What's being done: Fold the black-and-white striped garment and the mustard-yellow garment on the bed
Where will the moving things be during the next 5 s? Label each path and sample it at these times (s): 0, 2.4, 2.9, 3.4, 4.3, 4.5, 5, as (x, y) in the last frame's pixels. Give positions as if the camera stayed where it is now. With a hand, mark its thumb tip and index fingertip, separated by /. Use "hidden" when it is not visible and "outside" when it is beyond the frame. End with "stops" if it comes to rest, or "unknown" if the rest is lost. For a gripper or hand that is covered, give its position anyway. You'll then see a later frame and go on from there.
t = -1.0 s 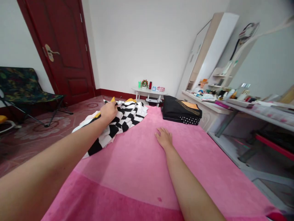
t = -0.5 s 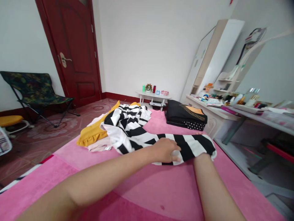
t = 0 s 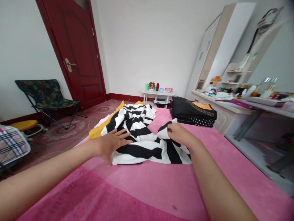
black-and-white striped garment: (145, 142) (230, 149) (168, 142) (162, 136) (168, 157) (166, 159) (178, 177)
left hand: (111, 163)/(134, 143) (183, 133)/(182, 129) (135, 114)/(133, 113) (135, 116)/(132, 117) (155, 128)/(151, 120) (159, 130)/(157, 124) (200, 164)/(210, 157)

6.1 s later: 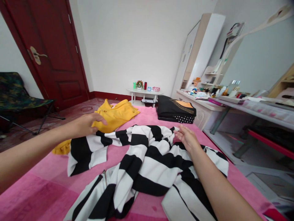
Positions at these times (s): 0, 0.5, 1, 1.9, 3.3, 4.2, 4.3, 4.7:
black-and-white striped garment: (149, 163) (153, 167) (145, 146) (139, 133) (144, 157) (149, 152) (150, 150) (150, 149)
left hand: (100, 128)/(106, 124) (148, 141)/(145, 129) (119, 113)/(117, 111) (126, 180)/(124, 175) (96, 210)/(97, 206) (132, 130)/(134, 127) stops
right hand: (177, 125)/(179, 127) (183, 147)/(184, 139) (184, 124)/(184, 118) (183, 168)/(182, 166) (207, 186)/(194, 187) (172, 122)/(169, 120) (173, 125)/(172, 121) (178, 124)/(181, 122)

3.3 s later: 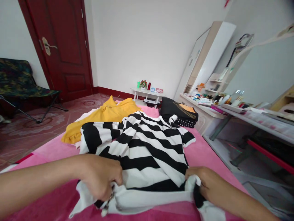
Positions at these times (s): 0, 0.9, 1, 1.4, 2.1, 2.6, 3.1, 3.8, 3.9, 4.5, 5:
black-and-white striped garment: (148, 153) (150, 151) (150, 149) (150, 148) (147, 147) (149, 148) (148, 146) (150, 147) (149, 147) (147, 143) (146, 149)
left hand: (104, 195)/(105, 191) (136, 128)/(137, 125) (136, 128)/(138, 126) (136, 128)/(138, 125) (136, 128)/(138, 126) (136, 128)/(138, 126) (136, 128)/(138, 126) (136, 125)/(137, 117) (136, 120)/(133, 112) (138, 109)/(136, 108) (143, 124)/(142, 118)
right hand: (205, 186)/(192, 186) (174, 125)/(171, 122) (175, 127)/(174, 124) (179, 127)/(182, 126) (192, 137)/(192, 140) (185, 132)/(189, 131) (166, 136)/(162, 128) (169, 124)/(175, 118) (166, 125)/(175, 119) (172, 120)/(174, 120) (163, 126)/(165, 123)

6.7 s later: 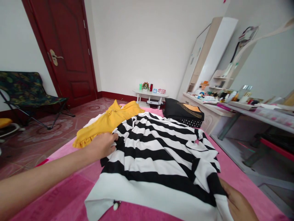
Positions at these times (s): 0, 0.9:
left hand: (113, 141)/(115, 138) (134, 202)/(148, 195)
right hand: (212, 188)/(205, 177) outside/(207, 206)

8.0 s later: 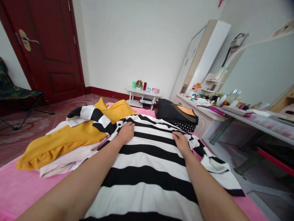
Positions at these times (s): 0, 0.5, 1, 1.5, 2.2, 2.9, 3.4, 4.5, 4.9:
black-and-white striped garment: (148, 153) (148, 159) (147, 159) (147, 154) (146, 154) (148, 149) (149, 148) stops
left hand: (135, 128)/(137, 125) (150, 135)/(152, 128) (149, 140)/(147, 132) (151, 139)/(150, 131) (151, 138)/(150, 131) (141, 119)/(140, 114) (144, 115)/(143, 111) (141, 111)/(137, 115) (143, 111)/(139, 115)
right hand: (171, 133)/(168, 131) (161, 134)/(162, 127) (161, 137)/(163, 133) (163, 126)/(162, 125) (159, 127)/(160, 128) (161, 126)/(166, 121) (168, 120)/(169, 118) (160, 122)/(161, 119) (166, 117)/(167, 117)

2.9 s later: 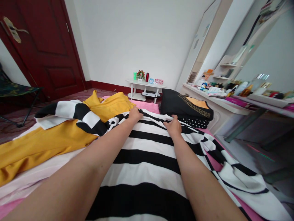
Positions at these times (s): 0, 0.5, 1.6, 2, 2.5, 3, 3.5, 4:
black-and-white striped garment: (149, 150) (150, 151) (150, 151) (151, 150) (151, 151) (149, 153) (148, 154) (148, 157)
left hand: (141, 115)/(140, 109) (144, 111)/(143, 106) (140, 105)/(135, 111) (142, 105)/(137, 111) (150, 117)/(150, 103) (155, 123)/(154, 117) (147, 119)/(145, 116) (149, 130)/(147, 120)
right hand: (165, 122)/(171, 116) (174, 116)/(176, 113) (165, 119)/(165, 115) (172, 113)/(173, 112) (166, 117)/(170, 106) (155, 125)/(156, 117) (154, 125)/(157, 119) (156, 127)/(159, 121)

